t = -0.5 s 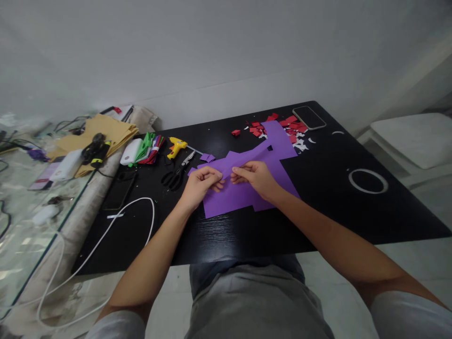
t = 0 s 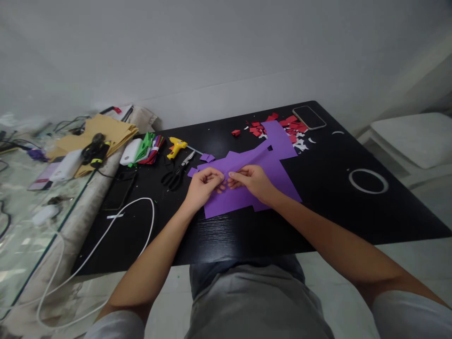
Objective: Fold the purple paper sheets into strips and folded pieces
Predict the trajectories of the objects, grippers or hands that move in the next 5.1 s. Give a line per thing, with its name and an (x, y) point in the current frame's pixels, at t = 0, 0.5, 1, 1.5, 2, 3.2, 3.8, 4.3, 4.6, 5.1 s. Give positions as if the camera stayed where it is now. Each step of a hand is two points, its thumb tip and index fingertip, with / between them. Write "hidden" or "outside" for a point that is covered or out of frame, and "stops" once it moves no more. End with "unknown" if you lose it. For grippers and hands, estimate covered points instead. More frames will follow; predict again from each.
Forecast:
purple paper strip: (245, 160) (242, 157) (228, 174) (227, 178) (227, 180) (228, 185) (232, 182) (242, 168) (231, 198) (233, 204)
left hand: (227, 176)/(223, 179) (224, 176)/(221, 178) (227, 178)/(223, 180) (228, 177)/(223, 175) (228, 177)/(224, 174) (233, 185)/(221, 174) (237, 191)/(224, 189) (239, 197)/(227, 196) (227, 173)/(222, 175) (226, 173)/(218, 180)
right hand: (225, 174)/(230, 178) (236, 159)/(240, 165) (225, 175)/(230, 179) (226, 173)/(231, 177) (228, 173)/(233, 172) (227, 173)/(234, 173) (228, 172)/(233, 168) (241, 157)/(246, 156) (224, 189)/(226, 182) (224, 178)/(228, 185)

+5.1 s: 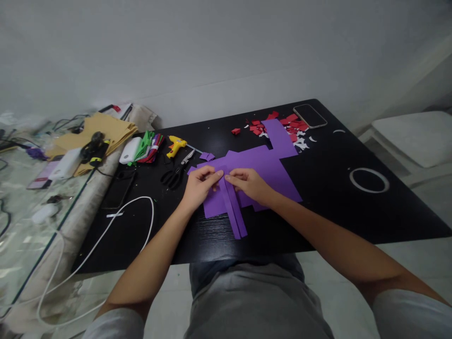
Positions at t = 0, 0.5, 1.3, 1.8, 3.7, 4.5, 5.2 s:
purple paper strip: (232, 203) (236, 203) (232, 202) (222, 186) (229, 174) stops
left hand: (226, 172)/(218, 179) (224, 171)/(219, 174) (222, 171)/(219, 171) (215, 168)/(213, 165) (234, 177)/(223, 186) (234, 179)/(223, 187) (228, 177)/(221, 182)
right hand: (223, 177)/(227, 184) (223, 179)/(229, 184) (220, 195)/(224, 194) (224, 207)/(220, 200) (236, 158)/(236, 175) (236, 166)/(227, 160) (231, 167)/(236, 164)

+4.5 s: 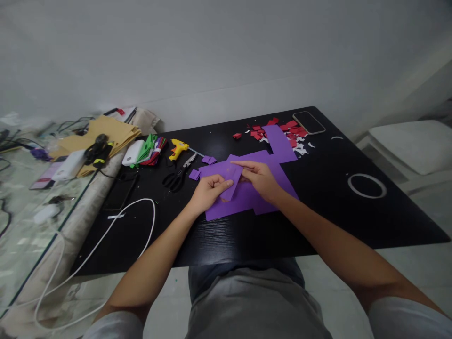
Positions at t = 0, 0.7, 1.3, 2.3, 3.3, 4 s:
purple paper strip: (232, 181) (231, 179) (226, 172) stops
left hand: (236, 182)/(224, 190) (230, 180)/(222, 185) (216, 169)/(212, 172) stops
right hand: (237, 170)/(229, 164) (233, 171)/(237, 168) (235, 170)/(239, 164) (235, 167)/(239, 164) (232, 172)/(235, 167) (238, 163)/(242, 160)

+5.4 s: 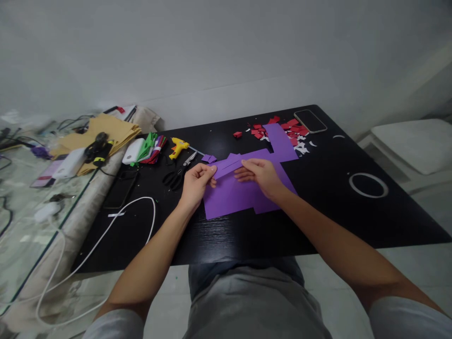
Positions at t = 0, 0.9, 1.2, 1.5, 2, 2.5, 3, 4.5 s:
purple paper strip: (227, 167) (228, 167) (234, 167) (230, 185) (227, 195) (228, 197) (229, 199) (219, 197)
left hand: (219, 167)/(214, 173) (220, 167)/(214, 173) (228, 175)/(221, 180) (232, 184)/(225, 181) (232, 180)/(225, 181) (232, 180)/(226, 180) (232, 182)/(227, 183) (227, 180)/(226, 182)
right hand: (237, 158)/(240, 169) (239, 162)/(244, 164) (243, 157)/(245, 162) (231, 172)/(236, 172) (227, 182)/(231, 182) (228, 183)/(231, 183) (228, 181)/(231, 182) (228, 181)/(228, 180)

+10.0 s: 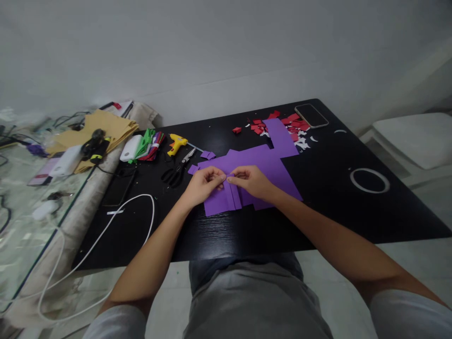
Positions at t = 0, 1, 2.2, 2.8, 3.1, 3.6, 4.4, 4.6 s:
purple paper strip: (232, 193) (232, 193) (229, 188) (230, 175) (230, 175) (235, 185) (237, 181) (232, 191)
right hand: (225, 181)/(229, 180) (226, 180)/(229, 180) (222, 189)/(236, 189) (224, 180)/(234, 183) (223, 182)/(233, 184) (228, 171)/(232, 172) (233, 166)/(234, 166) (224, 180)/(228, 179)

